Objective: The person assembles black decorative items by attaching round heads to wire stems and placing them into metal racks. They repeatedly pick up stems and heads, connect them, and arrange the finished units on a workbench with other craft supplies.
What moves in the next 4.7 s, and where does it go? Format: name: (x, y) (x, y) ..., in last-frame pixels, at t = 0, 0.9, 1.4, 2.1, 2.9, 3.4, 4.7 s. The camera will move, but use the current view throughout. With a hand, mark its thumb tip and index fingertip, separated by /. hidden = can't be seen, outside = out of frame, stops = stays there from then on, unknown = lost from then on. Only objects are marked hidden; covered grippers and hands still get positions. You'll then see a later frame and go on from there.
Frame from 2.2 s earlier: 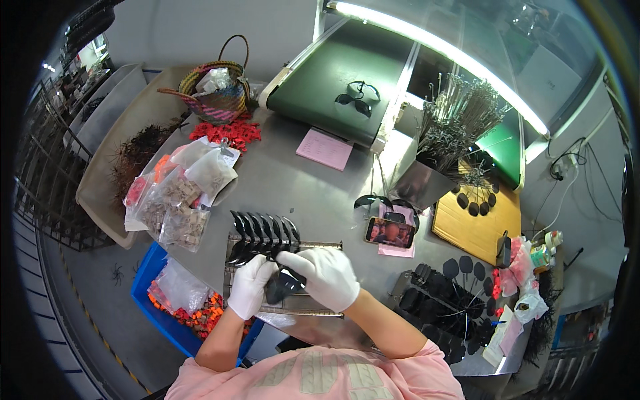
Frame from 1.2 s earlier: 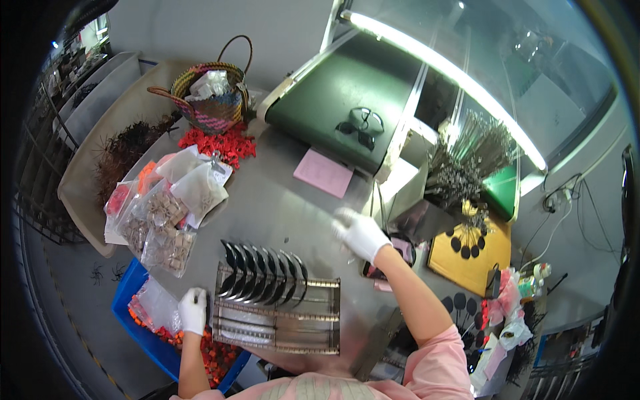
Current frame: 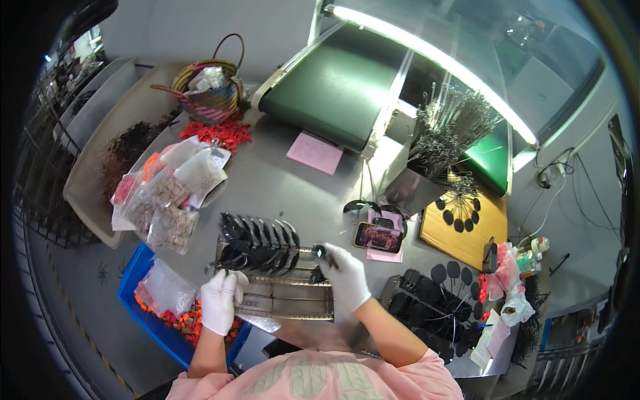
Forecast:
curved black visor lens: (319, 262) (308, 244) (304, 240) (306, 247) hidden hidden hidden
curved black visor lens: (246, 254) (232, 248) (274, 268) (330, 252) (302, 245) (307, 246) (319, 253)
left hand: (231, 272)/(243, 284) (237, 287)/(243, 285) (244, 293)/(250, 289) (103, 204)/(89, 189) (290, 255)/(292, 231) (302, 259)/(303, 223) (290, 265)/(297, 234)
right hand: (320, 256)/(319, 239) (307, 247)/(307, 253) (301, 250)/(308, 254) (328, 252)/(322, 244) (300, 247)/(303, 253) (372, 284)/(366, 272) (304, 261)/(320, 241)

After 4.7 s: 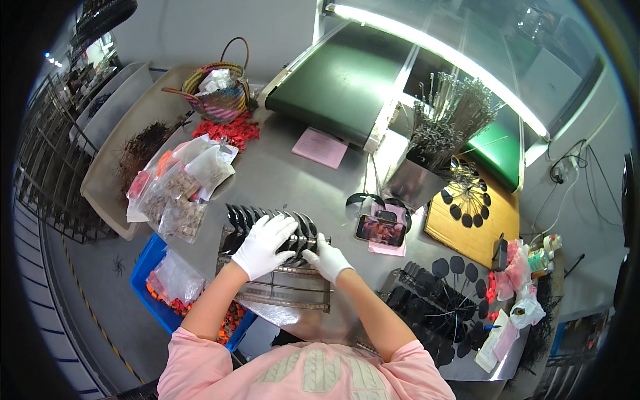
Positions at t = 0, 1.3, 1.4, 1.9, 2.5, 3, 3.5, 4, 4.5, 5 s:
curved black visor lens: (320, 244) (306, 238) (306, 238) (306, 238) (306, 238) hidden hidden hidden hidden hidden
spoked wheel of round black lenses: (450, 308) (478, 266) (483, 234) (466, 197) (485, 267) (454, 281) (437, 273) (451, 267) (475, 284) (445, 281)
spoked wheel of round black lenses: (465, 195) (465, 195) (465, 195) (463, 176) (492, 250) (445, 278) (437, 276) (450, 271) (475, 291) (445, 280)
left hand: (290, 254)/(296, 224) (255, 196)/(247, 195) (254, 195)/(246, 192) (234, 257)/(235, 242) (411, 305)/(421, 283) (444, 310)/(456, 279) (434, 279)/(451, 268) (439, 284)/(462, 243) (459, 333)/(477, 306) (435, 298)/(460, 296)
right hand: (305, 252)/(322, 233) (481, 284)/(487, 275) (485, 243)/(491, 235) (471, 201)/(473, 198) (484, 283)/(496, 272) (448, 316)/(468, 291) (430, 304)/(435, 285) (443, 286)/(451, 263) (438, 295)/(449, 271) (376, 332)/(378, 322)

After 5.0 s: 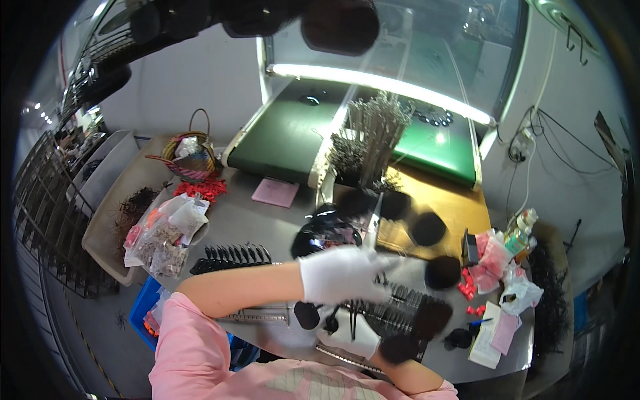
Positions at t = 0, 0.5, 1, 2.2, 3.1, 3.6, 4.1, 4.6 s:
spoked wheel of round black lenses: (375, 275) (352, 253) (350, 241) (396, 235) (448, 257) (458, 276) (431, 251) (418, 248)
spoked wheel of round black lenses: (371, 273) (349, 251) (347, 237) (394, 232) (451, 253) (458, 274) (434, 247) (419, 244)
stack of round black lenses: hidden (336, 318) (347, 307) hidden (415, 296) (408, 344) (401, 329) (394, 316)
left hand: (359, 288)/(385, 283) (351, 274)/(373, 252) (357, 264)/(367, 231) (406, 262)/(404, 227) (410, 254)/(419, 219) (454, 274)/(500, 307) (406, 251)/(474, 242) (401, 256)/(457, 222)
right hand: (325, 334)/(326, 325) (325, 319)/(339, 301) (332, 311)/(339, 293) (375, 262)/(373, 250) (409, 291)/(398, 288) (416, 344)/(390, 344) (408, 329)/(398, 305) (380, 317)/(393, 298)

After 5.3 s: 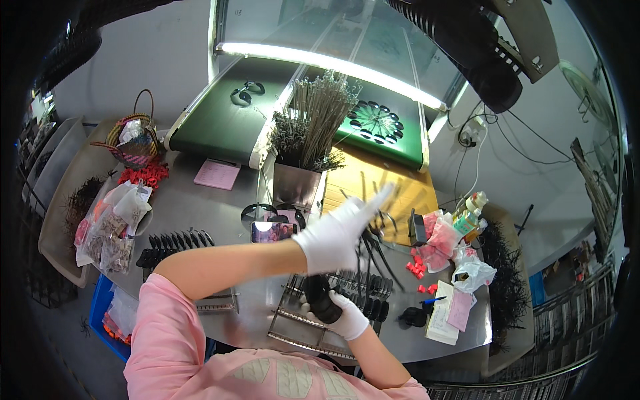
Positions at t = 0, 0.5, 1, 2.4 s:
spoked wheel of round black lenses: (362, 232) (363, 231) (287, 224) hidden
spoked wheel of round black lenses: (364, 229) (365, 228) (290, 222) hidden
stack of round black lenses: (324, 304) (327, 299) (351, 301) (291, 341)
left hand: (361, 258)/(382, 190) (363, 265)/(362, 191) (316, 230)/(316, 212) (287, 353)/(293, 356)
right hand: (329, 291)/(311, 279) (327, 290)/(319, 277) (340, 309)/(353, 282) (291, 354)/(300, 322)

